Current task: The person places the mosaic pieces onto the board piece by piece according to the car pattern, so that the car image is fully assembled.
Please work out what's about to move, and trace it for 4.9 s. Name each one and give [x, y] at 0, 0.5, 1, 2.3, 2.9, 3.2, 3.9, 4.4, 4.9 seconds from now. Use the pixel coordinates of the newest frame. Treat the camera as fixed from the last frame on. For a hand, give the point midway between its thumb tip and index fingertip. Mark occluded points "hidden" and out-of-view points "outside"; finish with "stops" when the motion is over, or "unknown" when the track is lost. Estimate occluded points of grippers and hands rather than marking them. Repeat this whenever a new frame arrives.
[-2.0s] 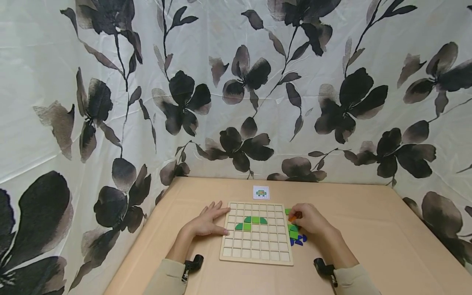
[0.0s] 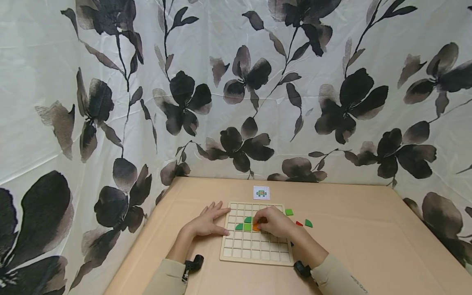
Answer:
red quarter-circle tile: [299, 223] [299, 223] [299, 223] [299, 223] [300, 224] [301, 222] [288, 211] [270, 217] [264, 224]
right hand: [254, 228] [253, 229] [256, 227] [297, 226] [298, 228] [300, 224] [288, 212] [271, 217] [263, 224]

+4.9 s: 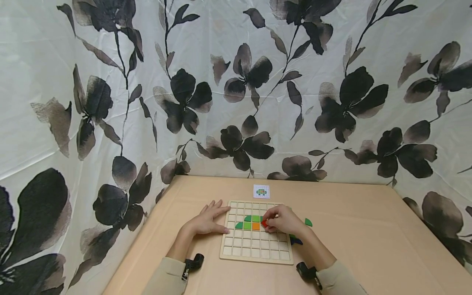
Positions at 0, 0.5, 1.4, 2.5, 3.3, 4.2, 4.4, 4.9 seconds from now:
right hand: [263, 223] [263, 225] [262, 228] [265, 223] [294, 211] [293, 227] stops

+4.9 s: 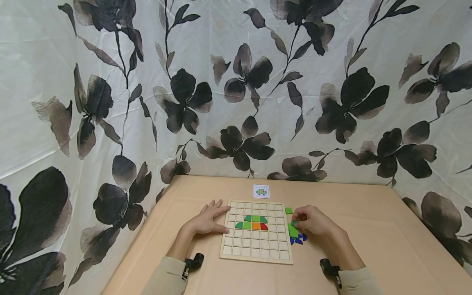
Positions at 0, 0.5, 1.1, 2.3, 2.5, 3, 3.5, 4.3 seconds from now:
dark green quarter-circle tile: [294, 224] [287, 217] [279, 216] [272, 226] stops
right hand: [293, 225] [285, 217] [275, 217] [269, 228] [269, 228] [270, 229] [276, 221] [302, 220]

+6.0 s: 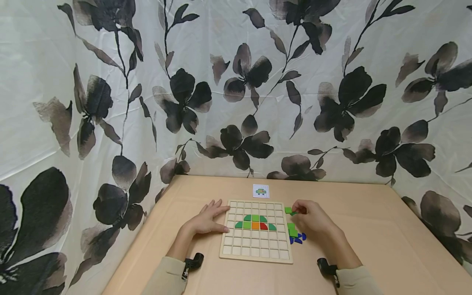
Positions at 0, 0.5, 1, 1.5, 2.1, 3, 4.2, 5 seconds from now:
dark green quarter-circle tile: [293, 213] [268, 217] [245, 227] [237, 231] stops
right hand: [292, 217] [264, 220] [242, 230] [234, 232] [233, 232] [236, 233] [261, 220] [283, 220]

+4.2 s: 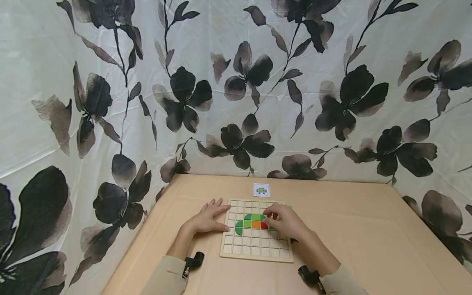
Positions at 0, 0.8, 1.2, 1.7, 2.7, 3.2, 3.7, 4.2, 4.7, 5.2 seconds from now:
light green square tile: [293, 233] [293, 233] [293, 233] [293, 233] [290, 233] [290, 233] [284, 223] [269, 221] [257, 225] [248, 231]
right hand: [261, 220] [284, 219] [291, 231] [293, 234] [291, 234] [289, 236] [282, 227] [266, 220] [255, 224] [245, 230]

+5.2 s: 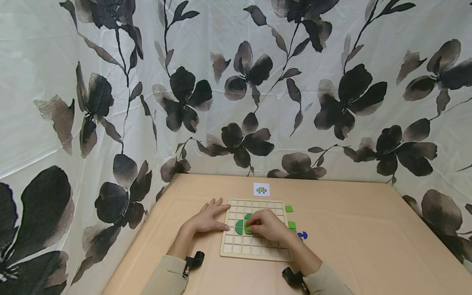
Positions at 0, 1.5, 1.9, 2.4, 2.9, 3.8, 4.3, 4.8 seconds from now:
light green square tile: [292, 225] [292, 225] [292, 225] [292, 225] [291, 225] [292, 219] [289, 214] [276, 216]
right hand: [245, 229] [254, 224] [272, 215] [286, 218] [290, 225] [292, 221] [288, 215] [275, 215]

